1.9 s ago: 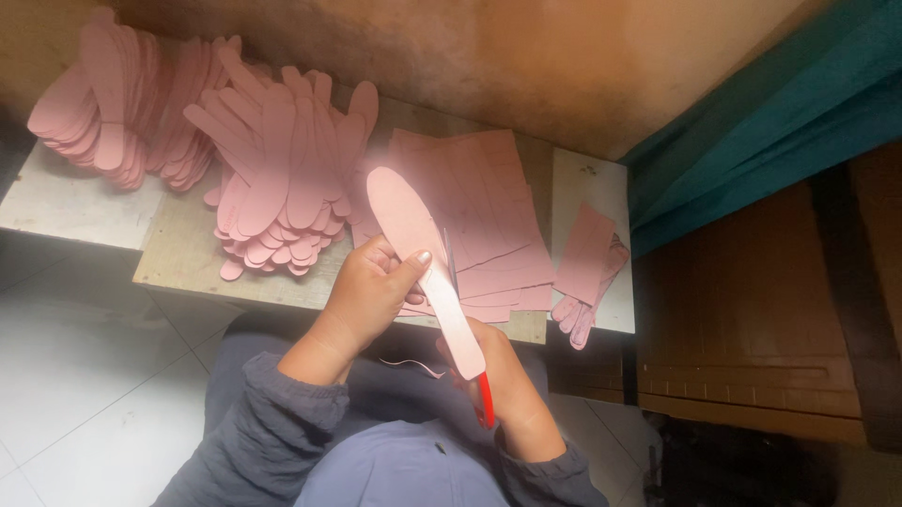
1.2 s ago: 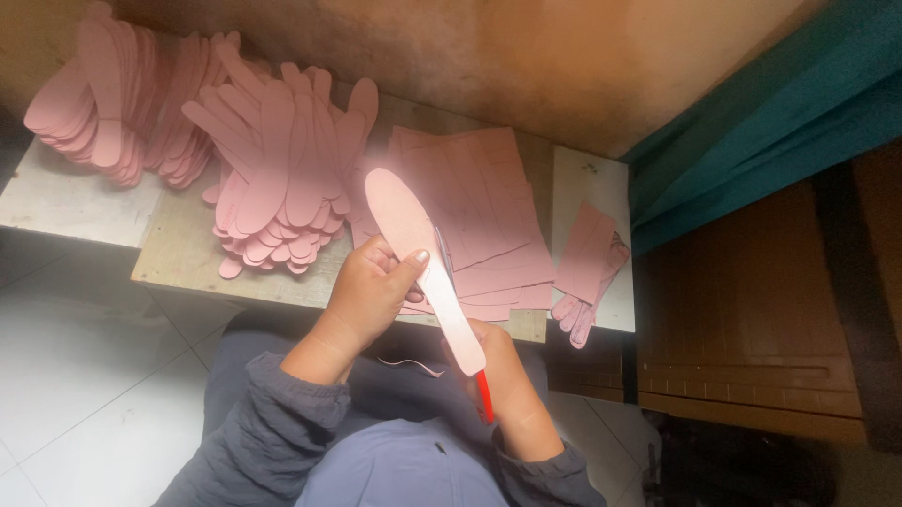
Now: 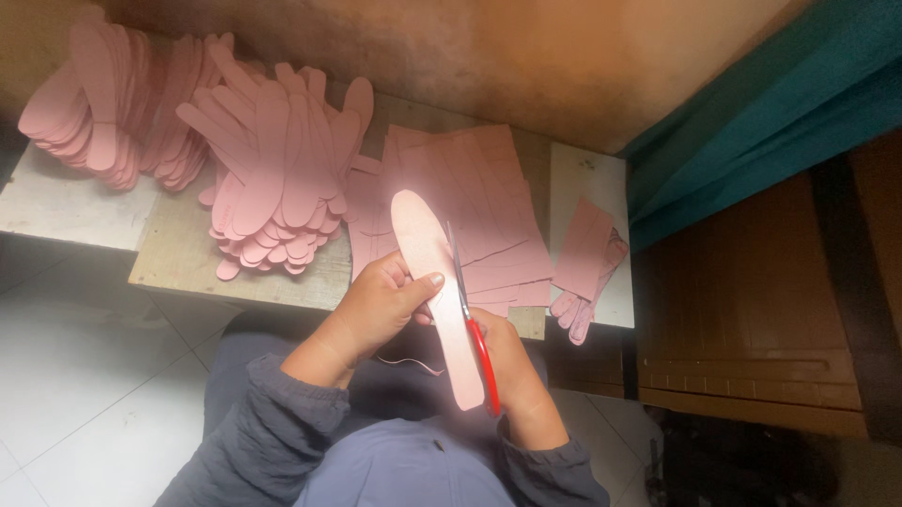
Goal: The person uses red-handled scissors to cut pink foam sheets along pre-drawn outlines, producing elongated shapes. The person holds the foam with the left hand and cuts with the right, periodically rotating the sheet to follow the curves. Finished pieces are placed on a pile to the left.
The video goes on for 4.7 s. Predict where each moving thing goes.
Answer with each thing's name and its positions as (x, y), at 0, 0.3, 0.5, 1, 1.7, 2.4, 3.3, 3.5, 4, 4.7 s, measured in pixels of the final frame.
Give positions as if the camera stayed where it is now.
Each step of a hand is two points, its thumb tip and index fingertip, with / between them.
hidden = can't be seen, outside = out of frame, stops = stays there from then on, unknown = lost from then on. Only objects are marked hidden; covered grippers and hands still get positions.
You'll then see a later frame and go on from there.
red-handled scissors: (469, 318) (469, 317) (472, 315) (510, 275) (504, 316) (488, 348) (553, 218) (571, 199) (563, 221) (507, 251)
pink insole-shaped foam piece: (440, 293) (440, 291) (440, 293) (439, 327) hidden hidden hidden hidden hidden hidden
pink foam sheet with drawn outlines: (472, 194) (472, 194) (472, 194) (472, 194) (472, 194) (472, 196) (486, 169) (496, 138) (487, 112) (367, 74)
left hand: (439, 278)/(447, 277) (437, 274)/(445, 272) (438, 278)/(446, 277) (443, 317)/(460, 304) (381, 198)/(369, 165) (436, 202)/(400, 150) (429, 120)/(411, 62) (419, 220)/(427, 203) (390, 210)/(416, 183) (420, 209)/(432, 179)
right hand: (448, 327)/(436, 326) (447, 327)/(439, 330) (452, 322)/(442, 332) (477, 277)/(469, 291) (475, 321)/(478, 341) (464, 346)/(468, 363) (509, 222)/(519, 216) (524, 198)/(526, 191) (516, 222)/(514, 207) (478, 249)/(467, 243)

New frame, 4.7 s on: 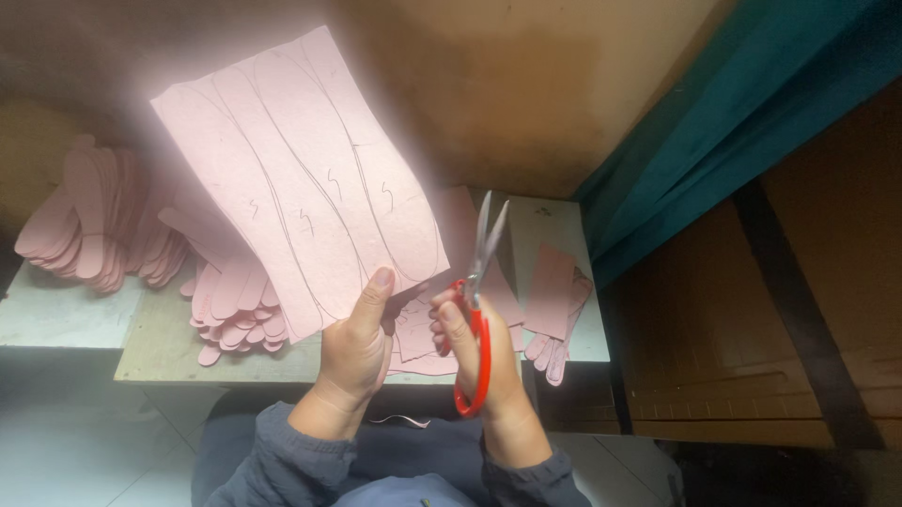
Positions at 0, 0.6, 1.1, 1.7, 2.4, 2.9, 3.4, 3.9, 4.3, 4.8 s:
red-handled scissors: (472, 303) (515, 288) (459, 330) (469, 316) (472, 321) (482, 331) stops
pink foam sheet with drawn outlines: (300, 186) (351, 212) (298, 191) (297, 215) (293, 227) (294, 220) (301, 219) (320, 220) (318, 218) (330, 226)
left hand: (384, 276)/(394, 246) (372, 295)/(378, 258) (360, 282)/(346, 241) (380, 300)/(372, 266) (378, 305)/(368, 269) (372, 301)/(360, 263) (368, 298)/(364, 264) (370, 308)/(371, 274) (368, 302)/(362, 263) (369, 308)/(371, 272)
right hand: (444, 305)/(435, 300) (470, 302)/(472, 290) (428, 332)/(424, 333) (457, 312)/(428, 340) (456, 319)/(442, 340) (461, 332)/(466, 362) (460, 341)/(468, 366) (465, 334)/(461, 363) (458, 334)/(467, 368) (465, 329)/(467, 365)

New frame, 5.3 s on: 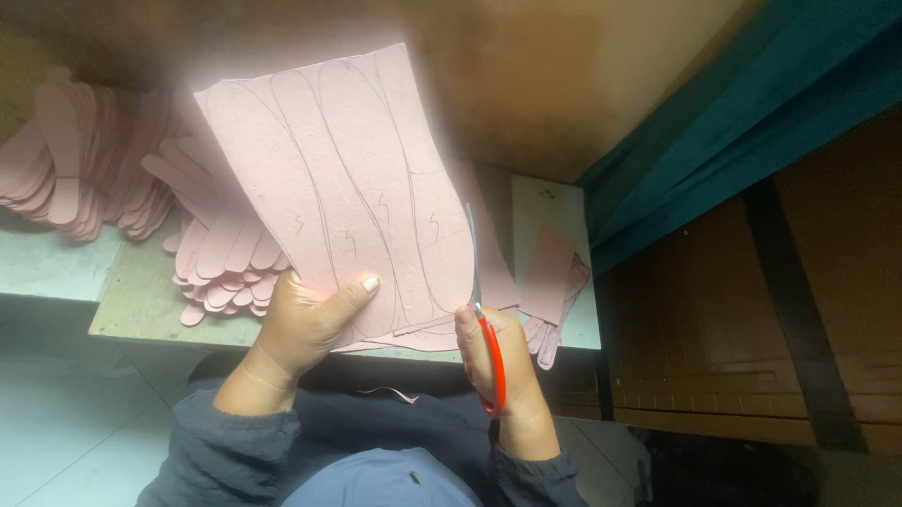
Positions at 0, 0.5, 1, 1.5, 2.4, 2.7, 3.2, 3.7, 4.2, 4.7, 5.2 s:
red-handled scissors: (481, 314) (489, 308) (457, 350) (461, 344) (493, 305) (492, 305) (493, 302) (492, 303) (494, 314) (497, 338) (480, 287)
pink foam sheet with drawn outlines: (347, 197) (378, 269) (345, 261) (348, 260) (391, 331) (390, 331) (394, 331) (391, 332) (376, 333) (350, 342) (360, 379)
left hand: (370, 285)/(373, 250) (348, 259)/(355, 238) (315, 250)/(313, 214) (321, 248)/(322, 220) (369, 310)/(380, 283) (370, 310)/(380, 283) (374, 312)/(383, 286) (371, 315)/(383, 287) (356, 317)/(371, 289) (335, 324)/(353, 300) (368, 352)/(379, 334)
right hand: (462, 311)/(464, 347) (449, 333)/(442, 312) (431, 368)/(438, 376) (448, 339)/(448, 378) (481, 308)/(464, 333) (479, 313)/(467, 329) (478, 302)/(466, 329) (475, 308)/(467, 326) (476, 314)/(484, 345) (480, 347)/(496, 366) (451, 319)/(467, 316)

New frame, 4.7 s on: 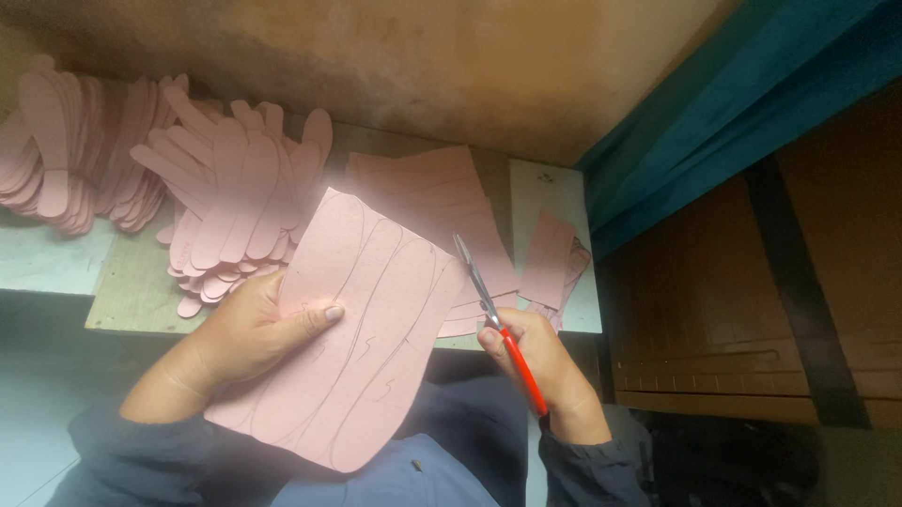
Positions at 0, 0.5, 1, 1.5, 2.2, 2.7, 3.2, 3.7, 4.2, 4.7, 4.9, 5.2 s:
red-handled scissors: (498, 324) (479, 274) (545, 256) (442, 312) (440, 308) (441, 309) (452, 326) (454, 332) stops
pink foam sheet with drawn outlines: (350, 331) (361, 368) (446, 130) (394, 115) (374, 125) (368, 130) (406, 136) (424, 144) (419, 154) (452, 182) (447, 179) (431, 177)
left hand: (334, 313)/(351, 289) (368, 340)/(379, 322) (434, 253)/(436, 250) (406, 234)/(409, 240) (414, 242)/(411, 253) (413, 244)/(411, 256) (415, 259)/(402, 274) (416, 267)/(406, 276) (414, 273)/(417, 273) (421, 286)/(423, 287) stops
right hand: (480, 333)/(498, 351) (451, 306)/(467, 303) (484, 236)/(477, 253) (414, 328)/(412, 307) (420, 315)/(412, 303) (427, 305)/(418, 319) (434, 329)/(436, 341) (434, 340)/(443, 354) (429, 341)/(445, 355) (429, 336)/(437, 361) (429, 337)/(443, 363) (427, 335)/(447, 359)

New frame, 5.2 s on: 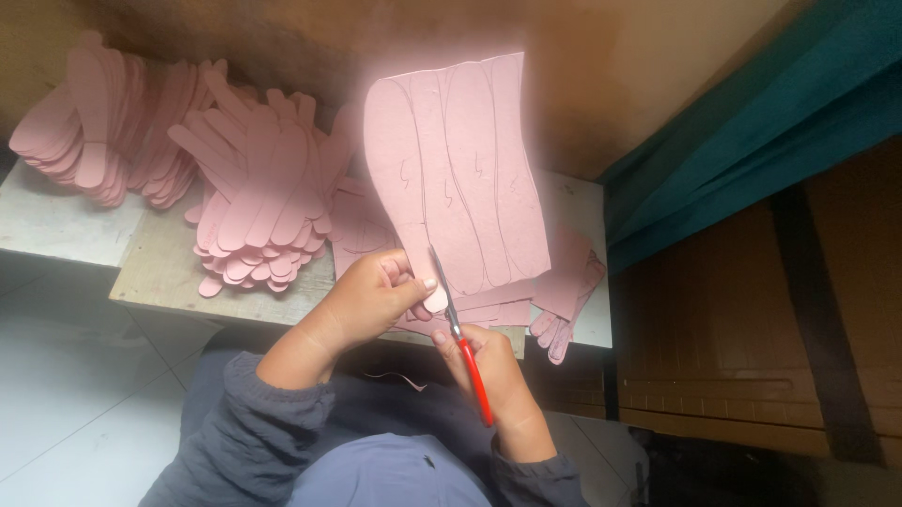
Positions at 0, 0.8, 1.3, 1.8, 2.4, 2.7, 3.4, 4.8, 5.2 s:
red-handled scissors: (459, 335) (429, 349) (423, 349) (424, 346) (426, 346) (431, 347) (432, 354) (422, 356) (422, 354)
pink foam sheet with drawn outlines: (455, 179) (440, 199) (446, 222) (441, 225) (439, 228) (440, 220) (448, 221) (437, 233) (435, 229)
left hand: (434, 283)/(439, 286) (383, 206)/(375, 224) (388, 215)/(380, 235) (384, 219)/(378, 245) (380, 221)/(377, 244) (385, 225)/(379, 247) (390, 228)/(381, 248) (386, 230)/(376, 253) (382, 228)/(375, 252)
right hand: (437, 335)/(454, 361) (430, 348)/(415, 387) (403, 356)/(400, 372) (405, 355)/(411, 377) (402, 358)/(404, 375) (411, 360)/(418, 380) (414, 370)/(414, 380) (407, 366)/(413, 386) (408, 363)/(419, 379)

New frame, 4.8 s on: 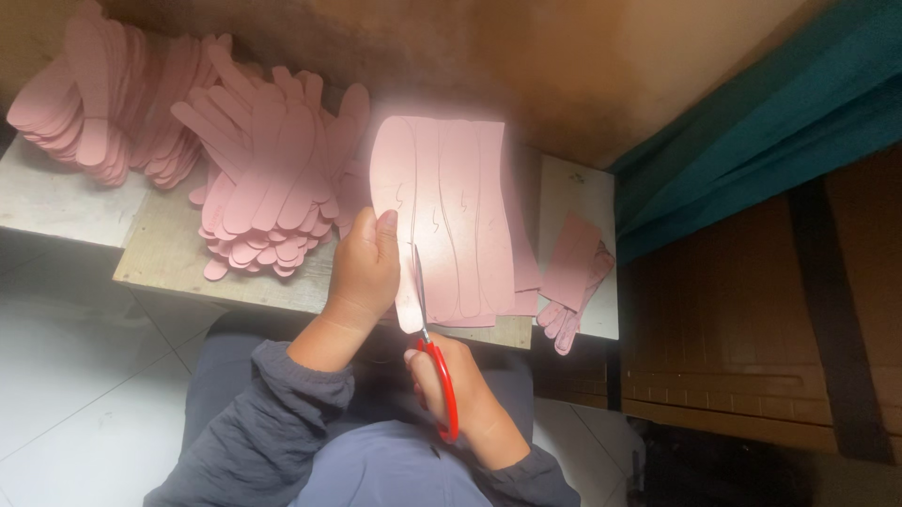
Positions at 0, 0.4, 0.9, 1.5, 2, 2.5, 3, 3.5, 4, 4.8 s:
red-handled scissors: (427, 344) (427, 341) (429, 339) (435, 345) (441, 354) (438, 350) (437, 351) (456, 366) (463, 368) (458, 384)
pink foam sheet with drawn outlines: (445, 220) (443, 216) (440, 214) (439, 220) (447, 228) (443, 228) (440, 228) (461, 236) (459, 230) (449, 238)
left hand: (393, 216)/(383, 238) (389, 214)/(381, 237) (386, 212)/(378, 235) (377, 204)/(371, 223) (386, 214)/(379, 234) (382, 217)/(377, 233) (379, 219)/(376, 236) (406, 236)/(401, 251) (397, 232)/(393, 239) (378, 214)/(382, 221)
right hand: (413, 354)/(417, 373) (413, 350)/(423, 367) (415, 345)/(423, 360) (419, 357)/(426, 374) (420, 351)/(427, 373) (418, 350)/(417, 364) (413, 345)/(420, 365) (422, 348)/(420, 359) (429, 348)/(427, 330) (412, 330)/(415, 304)

